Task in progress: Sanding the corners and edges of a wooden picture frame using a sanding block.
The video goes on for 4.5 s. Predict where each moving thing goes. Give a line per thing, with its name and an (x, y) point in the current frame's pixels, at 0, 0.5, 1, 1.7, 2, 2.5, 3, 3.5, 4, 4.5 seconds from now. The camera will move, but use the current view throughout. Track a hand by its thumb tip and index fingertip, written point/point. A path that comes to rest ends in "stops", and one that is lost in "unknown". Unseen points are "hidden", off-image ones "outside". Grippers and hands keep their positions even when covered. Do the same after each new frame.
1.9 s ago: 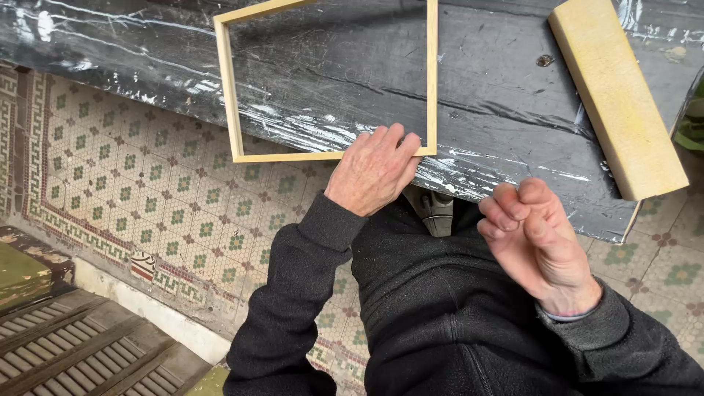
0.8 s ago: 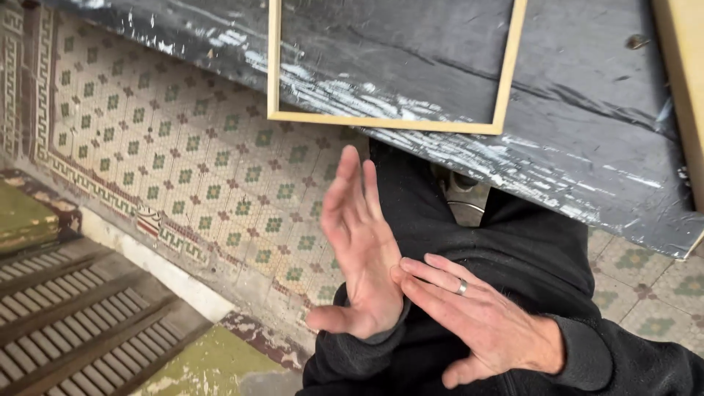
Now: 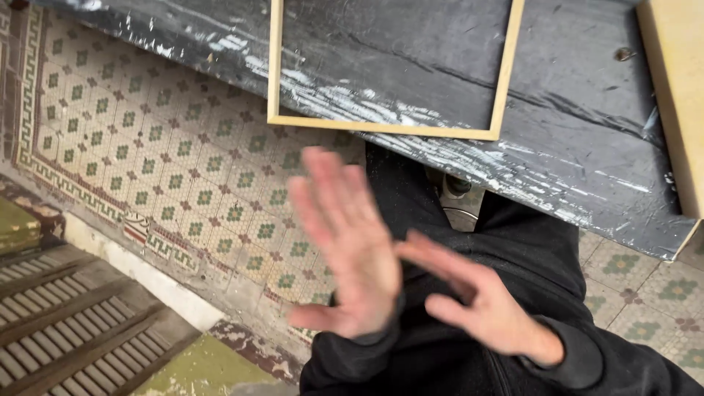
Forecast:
thin wooden picture frame: (394, 42) (394, 42) (394, 42) (394, 42) (409, 42) (464, 70) (471, 74) (472, 90) (473, 92) (469, 96)
long yellow sanding block: (680, 105) (680, 105) (680, 105) (680, 105) (680, 105) outside (645, 196) (630, 190) (590, 213) (554, 190)
left hand: (287, 324)/(292, 181) (414, 312)/(415, 216) (313, 264)/(334, 166) (492, 152)/(474, 96) (581, 43)/outside (545, 178)/(569, 135) (481, 184)/(499, 161) (500, 200)/(515, 183) (496, 196)/(507, 185) (488, 200)/(496, 195)
right hand: (428, 318)/(406, 264) (414, 248)/(403, 176) (404, 348)/(386, 250) (575, 254)/(574, 262) (679, 128)/outside outside (634, 234)/(663, 185) (617, 221)/(638, 178) (588, 243)/(581, 204) (549, 233)/(548, 190)

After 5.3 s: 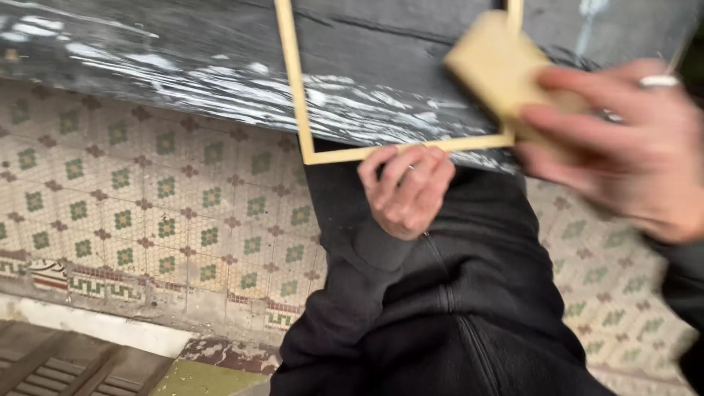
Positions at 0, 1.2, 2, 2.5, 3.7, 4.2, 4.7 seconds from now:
thin wooden picture frame: (401, 38) (397, 53) (402, 41) (395, 35) (402, 37) (397, 41) (399, 50)
long yellow sanding block: (539, 105) (513, 131) (565, 115) (568, 143) (589, 122) (542, 158) (531, 119)
left hand: (450, 167)/(450, 168) (444, 167)/(446, 169) (438, 166)/(443, 169) (435, 163)/(440, 165) (441, 169)/(443, 172) stops
right hand: (521, 165)/(518, 135) (507, 181)/(506, 147) (525, 153)/(521, 114) (548, 183)/(535, 153) (546, 171)/(533, 146) (539, 190)/(532, 166) (516, 180)/(509, 145)

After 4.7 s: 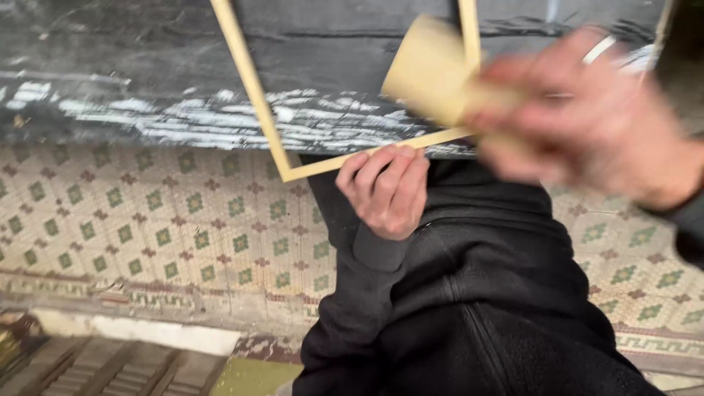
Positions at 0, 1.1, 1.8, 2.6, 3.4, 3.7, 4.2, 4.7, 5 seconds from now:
thin wooden picture frame: (354, 44) (348, 24) (341, 28) (351, 28) (347, 18) (347, 15) (339, 17) (351, 17) (350, 18)
long yellow sanding block: (489, 101) (517, 75) (485, 135) (515, 82) (541, 108) (549, 98) (500, 135) (516, 86) (517, 73)
right hand: (499, 162)/(484, 127) (516, 122)/(493, 99) (497, 153)/(483, 128) (511, 133)/(488, 110) (548, 145)/(534, 120) (547, 134)/(536, 116) (520, 165)/(505, 145) (513, 144)/(504, 114) (521, 134)/(503, 104)

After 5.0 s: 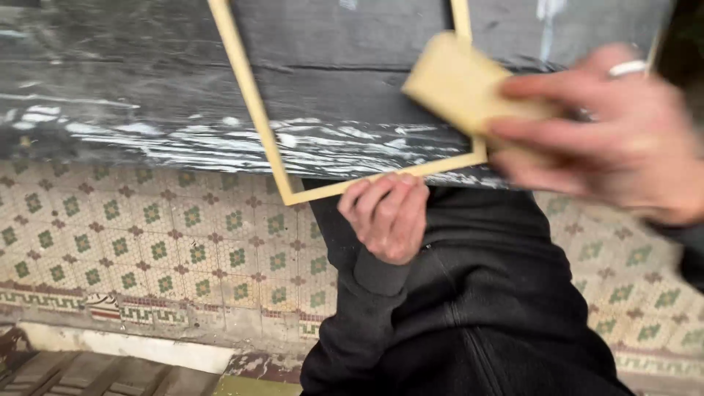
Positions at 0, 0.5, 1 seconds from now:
thin wooden picture frame: (350, 57) (352, 68) (336, 78)
long yellow sanding block: (512, 113) (518, 171) (470, 173)
right hand: (516, 171)/(498, 143) (481, 208)/(464, 182) (491, 194)/(480, 174)

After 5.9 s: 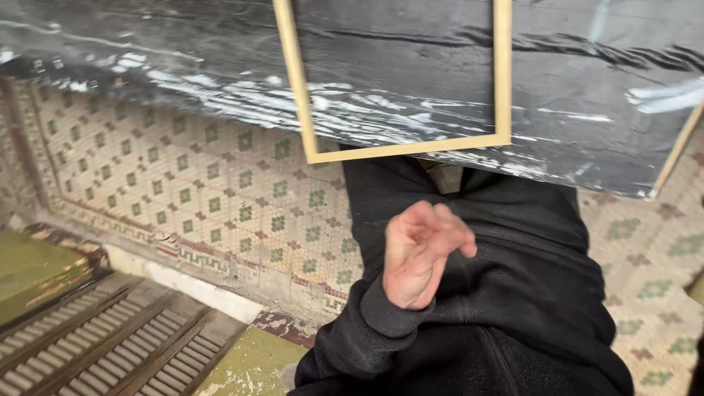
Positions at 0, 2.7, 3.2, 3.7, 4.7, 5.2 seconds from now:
thin wooden picture frame: (396, 44) (385, 61) (390, 55) (390, 50) outside (409, 26)
long yellow sanding block: hidden hidden hidden hidden (655, 193) (668, 173)
left hand: (451, 236)/(449, 235) (476, 184)/(479, 151) (478, 182)/(488, 170) (477, 166)/(500, 142) (633, 135)/(658, 115) (462, 168)/(469, 149)

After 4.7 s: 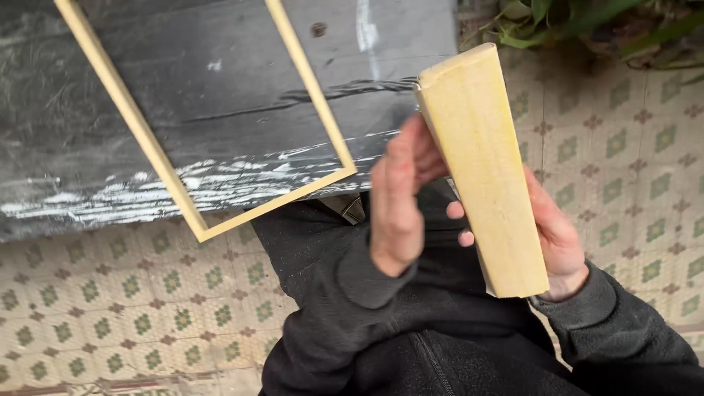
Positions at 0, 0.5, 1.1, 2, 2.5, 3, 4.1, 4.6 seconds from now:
thin wooden picture frame: (209, 82) (237, 112) (239, 153) (242, 163) (239, 165) (231, 162) (232, 162) (240, 158)
long yellow sanding block: (484, 174) (463, 161) (386, 171) (383, 163) (423, 155) (381, 196) (370, 185) (395, 152)
left hand: (419, 145)/(445, 123) (340, 202)/(335, 186) (338, 203)/(333, 203) (342, 213)/(336, 213) (337, 213)/(333, 217) (338, 212)/(333, 215) (342, 213)/(338, 218) (350, 219)/(345, 222)
right hand: (535, 187)/(492, 154) (490, 186)/(468, 139) (407, 204)/(377, 182) (410, 208)/(378, 187) (428, 219)/(394, 203) (379, 218)/(352, 198) (396, 222)/(377, 204) (393, 232)/(379, 217)

